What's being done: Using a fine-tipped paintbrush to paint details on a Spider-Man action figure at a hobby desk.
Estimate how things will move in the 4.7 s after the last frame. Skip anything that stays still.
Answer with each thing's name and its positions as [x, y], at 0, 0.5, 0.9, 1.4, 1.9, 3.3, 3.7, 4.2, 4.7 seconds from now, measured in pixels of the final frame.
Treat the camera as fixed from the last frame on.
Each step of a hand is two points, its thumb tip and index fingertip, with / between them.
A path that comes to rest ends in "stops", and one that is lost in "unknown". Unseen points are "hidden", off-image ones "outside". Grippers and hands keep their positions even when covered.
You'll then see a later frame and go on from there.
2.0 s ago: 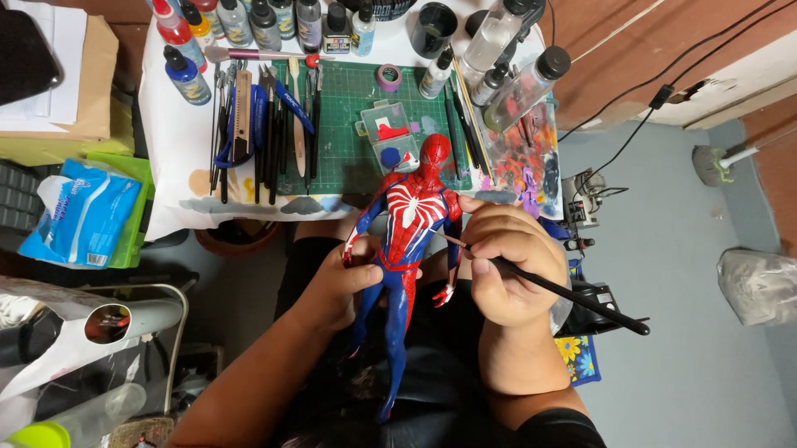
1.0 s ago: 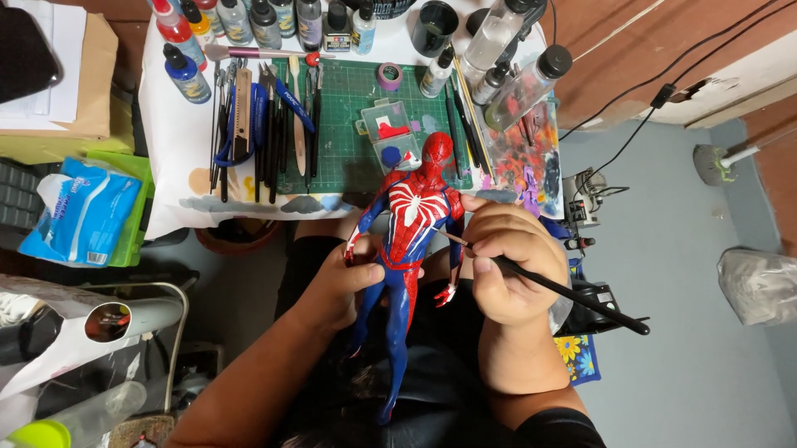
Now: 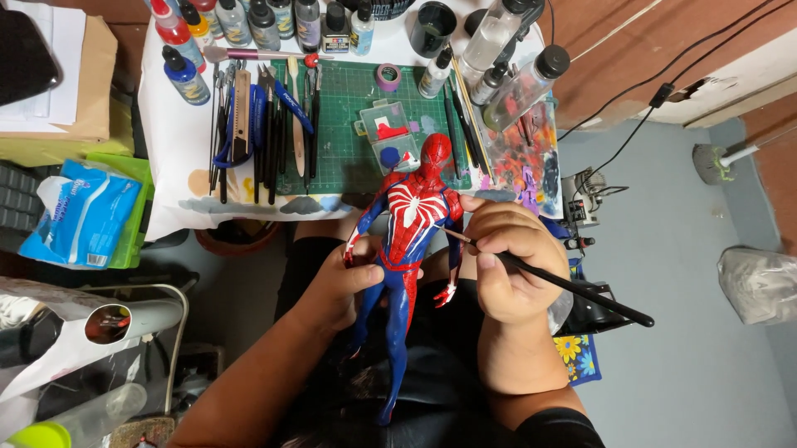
red and blue Spider-Man action figure: [401, 258] [400, 258] [400, 256] [399, 256] [400, 256] [397, 231] [402, 244] [410, 245] [411, 244]
long black fine-tipped paintbrush: [547, 275] [544, 276] [546, 275] [544, 276] [546, 273] [548, 217] [557, 225] [554, 219] [559, 205]
left hand: [391, 273]/[398, 250] [390, 272]/[398, 249] [391, 271]/[398, 251] [390, 269]/[398, 249] [391, 273]/[399, 252] [381, 255]/[399, 241] [396, 269]/[404, 243] [403, 276]/[404, 250] [412, 273]/[411, 239]
right hand: [481, 248]/[481, 250] [478, 251]/[479, 253] [478, 249]/[477, 251] [477, 246]/[474, 249] [480, 247]/[479, 250] [493, 211]/[493, 210] [504, 227]/[503, 223] [508, 226]/[510, 220] [505, 213]/[504, 207]

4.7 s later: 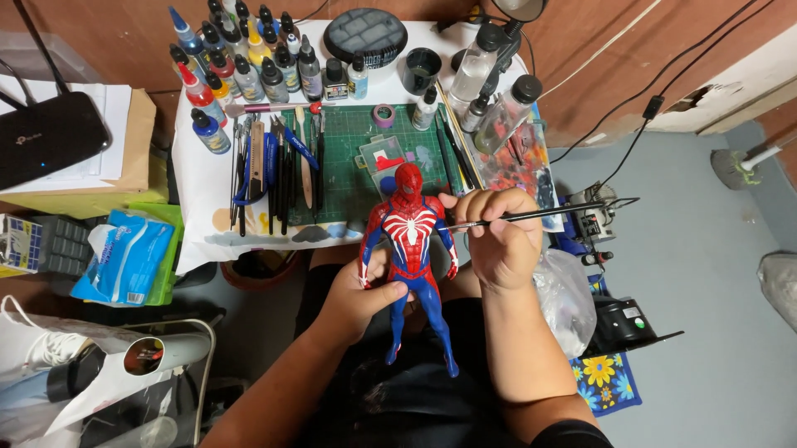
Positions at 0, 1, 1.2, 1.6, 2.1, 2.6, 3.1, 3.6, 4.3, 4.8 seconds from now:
red and blue Spider-Man action figure: [410, 261] [406, 276] [404, 281] [385, 275] [374, 269] [376, 270] [378, 269] [399, 261] [428, 272] [430, 277]
long black fine-tipped paintbrush: [538, 214] [510, 226] [512, 230] [535, 207] [478, 162] [457, 161] [452, 165] [527, 200] [529, 282] [535, 292]
left hand: [412, 288]/[411, 257] [409, 298]/[407, 278] [409, 299]/[406, 276] [390, 298]/[381, 278] [380, 290]/[367, 272] [374, 294]/[362, 278] [373, 292]/[362, 278] [396, 284]/[383, 269] [442, 289]/[430, 268] [452, 296]/[443, 270]
right hand: [490, 226]/[489, 220] [483, 240]/[482, 233] [483, 244]/[481, 237] [501, 208]/[503, 204] [449, 177]/[444, 171] [433, 179]/[430, 174] [431, 181]/[428, 176] [503, 209]/[501, 200] [495, 283]/[498, 270] [495, 290]/[500, 278]

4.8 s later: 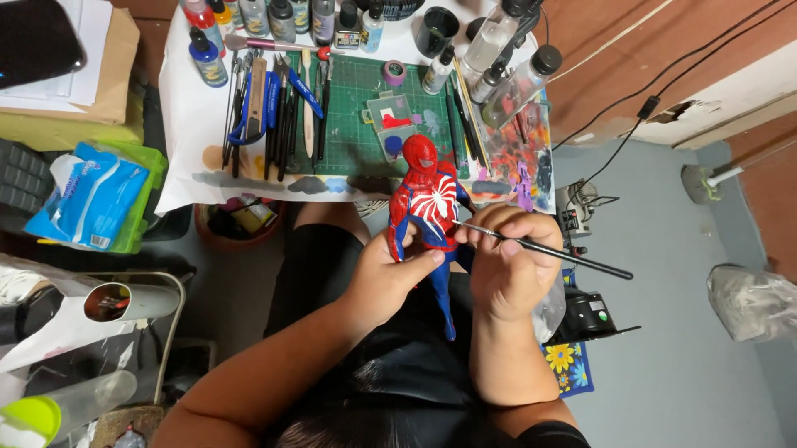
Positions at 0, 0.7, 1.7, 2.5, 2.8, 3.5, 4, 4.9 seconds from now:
red and blue Spider-Man action figure: [435, 231] [443, 238] [448, 240] stops
long black fine-tipped paintbrush: [544, 249] [542, 291] [516, 339] [511, 348] [512, 347] stops
left hand: [456, 252]/[448, 227] [454, 262]/[447, 230] [474, 266]/[469, 248] [461, 269]/[452, 272] [461, 270]/[452, 273] [458, 269]/[448, 274] [466, 263]/[461, 269] [459, 268]/[452, 271]
right hand: [504, 245]/[510, 234] [495, 281]/[502, 271] [459, 306]/[465, 303] [451, 302]/[453, 299] stops

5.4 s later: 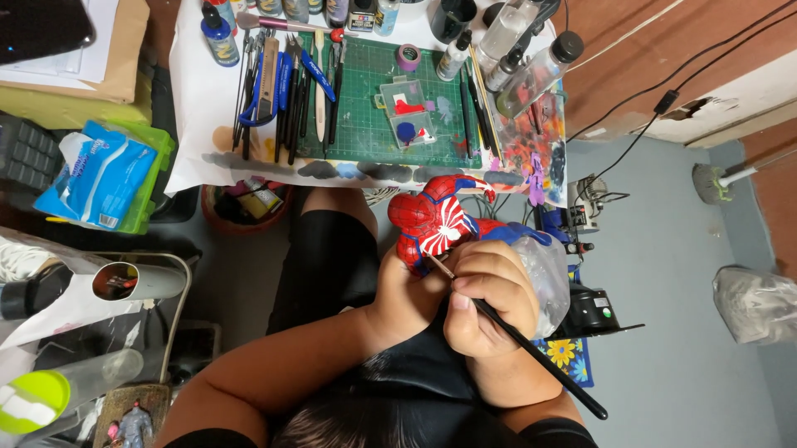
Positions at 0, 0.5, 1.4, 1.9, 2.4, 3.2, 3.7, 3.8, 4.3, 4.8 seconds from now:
long black fine-tipped paintbrush: [518, 335] [520, 333] [520, 332] [520, 332] [519, 332] [539, 302] [538, 321] [537, 323] [532, 327] [526, 330]
left hand: [475, 257]/[470, 255] [483, 255]/[474, 254] [480, 253]/[469, 254] [477, 256]/[470, 250] [482, 250]/[476, 244] [465, 247]/[461, 230] [474, 246]/[468, 230] [475, 245]/[469, 232] [477, 250]/[472, 236] [477, 251]/[475, 240]
right hand: [457, 287]/[457, 287] [460, 284]/[460, 282] [460, 285]/[460, 283] [460, 284]/[460, 285] [456, 283]/[458, 281] [499, 284]/[494, 273] [481, 283]/[490, 283] [480, 282]/[489, 284] [471, 280]/[480, 282] [469, 278]/[474, 284]

